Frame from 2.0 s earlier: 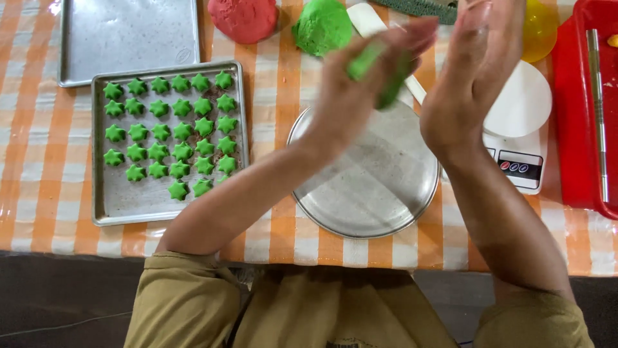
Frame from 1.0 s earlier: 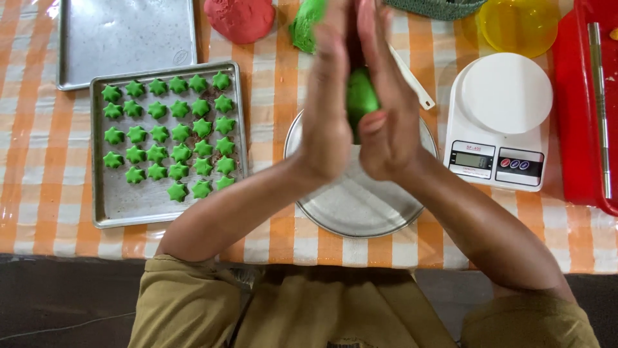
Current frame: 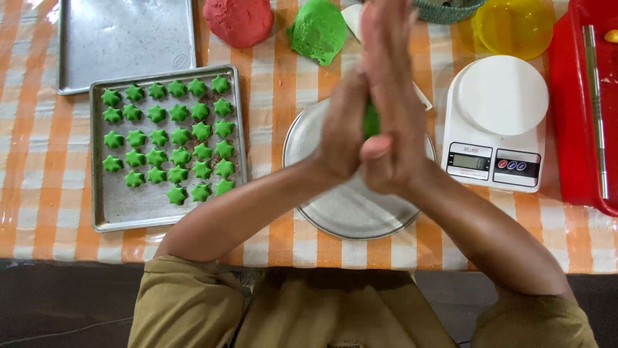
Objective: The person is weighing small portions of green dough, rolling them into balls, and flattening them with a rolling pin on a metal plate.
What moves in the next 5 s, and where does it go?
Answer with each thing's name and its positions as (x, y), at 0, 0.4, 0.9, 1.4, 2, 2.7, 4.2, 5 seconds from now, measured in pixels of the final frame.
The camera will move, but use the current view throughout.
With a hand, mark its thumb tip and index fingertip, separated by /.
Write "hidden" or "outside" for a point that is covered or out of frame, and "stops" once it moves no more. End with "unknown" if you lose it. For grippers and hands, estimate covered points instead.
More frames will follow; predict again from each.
small green dough ball: (371, 118) (397, 101) (354, 96) (357, 123) (355, 118) (384, 112) (385, 121) (397, 143)
left hand: (370, 75)/(389, 19) (383, 78)/(386, 16) (309, 28)/outside (354, 116)/(345, 32) (312, 39)/outside (367, 51)/(403, 5) (357, 86)/outside (384, 94)/(404, 21)
right hand: (397, 147)/(388, 11) (430, 72)/outside (378, 115)/(368, 16) (372, 162)/(366, 32) (373, 153)/(362, 26) (424, 90)/outside (424, 130)/(399, 2) (424, 185)/outside

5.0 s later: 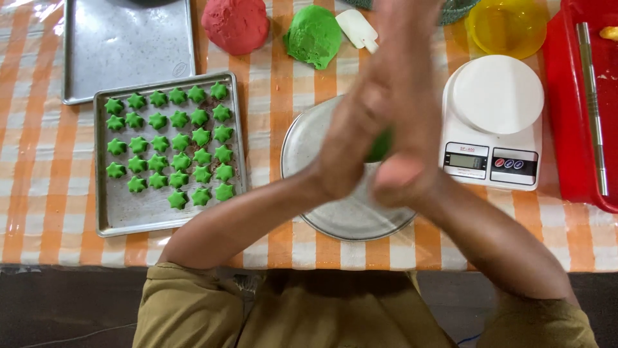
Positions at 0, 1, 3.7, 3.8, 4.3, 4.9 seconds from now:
small green dough ball: (380, 144) (379, 102) (352, 77) (346, 74) (337, 58) (299, 28)
left hand: (366, 97)/(384, 28) (347, 69)/(362, 11) (374, 57)/(382, 26) (337, 35)/(362, 25) (307, 22)/(341, 19) (244, 5)/outside
right hand: (403, 183)/(396, 8) (421, 86)/outside outside/(518, 2) (517, 3)/(524, 3) (487, 10)/(490, 30) (323, 133)/(310, 101)

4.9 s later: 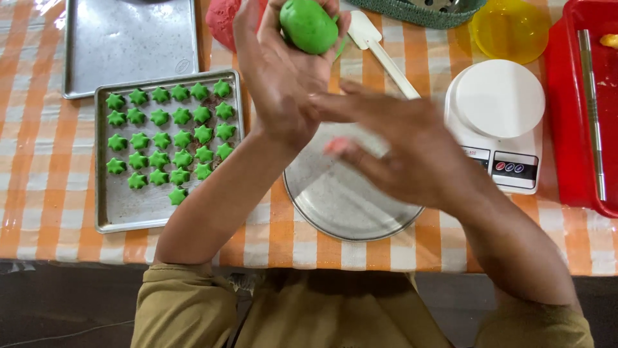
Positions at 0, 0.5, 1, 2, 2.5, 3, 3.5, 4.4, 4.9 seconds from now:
small green dough ball: (309, 25) (332, 123) (343, 138) (391, 115) (382, 103) (360, 105) (337, 111) (353, 130) (348, 143)
left hand: outside (289, 76)/outside (299, 61)/outside (365, 86)/(385, 52) (372, 94)/(373, 38) (333, 76)/(347, 10) (275, 37)/outside (336, 71)/(357, 31) (320, 64)/(350, 4)
right hand: (331, 131)/(318, 98) (341, 143)/(344, 46) (350, 175)/(357, 57) (452, 94)/(380, 2) (411, 92)/outside (387, 89)/(364, 25) (346, 135)/(355, 52) (381, 154)/(355, 46) (366, 178)/(354, 57)

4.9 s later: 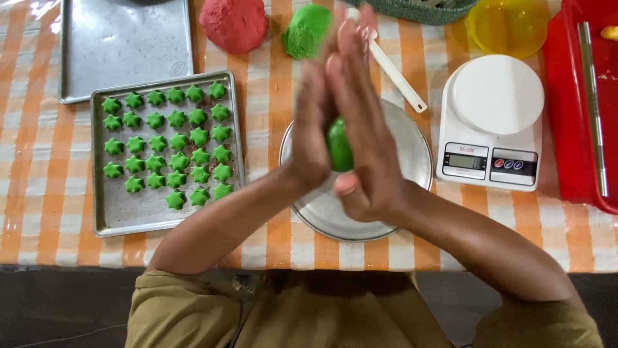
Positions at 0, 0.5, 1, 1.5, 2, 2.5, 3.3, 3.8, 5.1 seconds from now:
small green dough ball: (339, 144) (349, 130) (346, 100) (358, 104) (375, 91) (352, 113) (348, 77) (355, 101) (334, 91)
left hand: (309, 65)/(339, 3) (337, 84)/(352, 57) (331, 58)/outside (327, 49)/outside (358, 62)/(357, 9) (292, 10)/outside (335, 20)/(385, 27) (372, 48)/(390, 88) (308, 35)/outside
right hand: (355, 180)/(341, 57) (366, 148)/(339, 51) (354, 151)/(323, 48) (380, 97)/(353, 12) (392, 63)/outside (356, 74)/(351, 107) (340, 123)/outside unknown

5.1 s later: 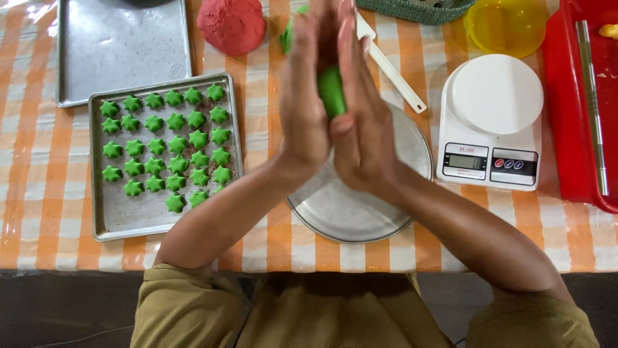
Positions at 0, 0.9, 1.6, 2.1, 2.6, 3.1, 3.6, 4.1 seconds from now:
small green dough ball: (332, 93) (371, 93) (333, 106) (345, 109) (379, 97) (349, 109) (346, 118) (349, 131)
left hand: (305, 37)/outside (340, 63)/(369, 28) (303, 36)/outside (301, 48)/outside (347, 76)/(356, 18) (321, 74)/(349, 9) (321, 72)/(352, 18) (320, 79)/(356, 35)
right hand: (348, 124)/(352, 30) (399, 74)/outside (346, 135)/(354, 30) (356, 134)/(349, 28) unknown

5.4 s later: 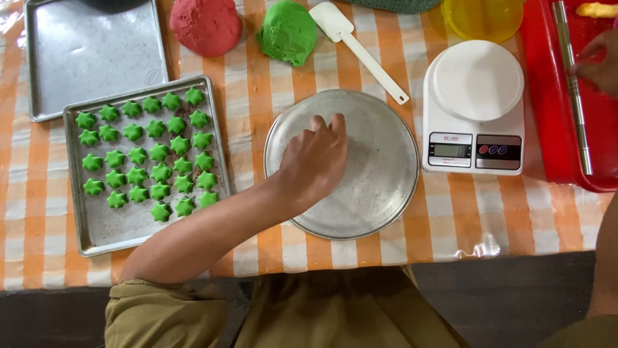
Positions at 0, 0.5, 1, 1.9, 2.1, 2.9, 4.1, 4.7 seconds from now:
steel rolling pin: (574, 88) hidden hidden (341, 128) (340, 130) (338, 168) (340, 145) (340, 139)
left hand: (333, 149)/(330, 130) (338, 148)/(318, 127) (344, 132)/(322, 118) (300, 136)/(298, 119) (294, 143)/(296, 126) (294, 187)/(283, 164) (299, 152)/(296, 146) (308, 148)/(302, 139)

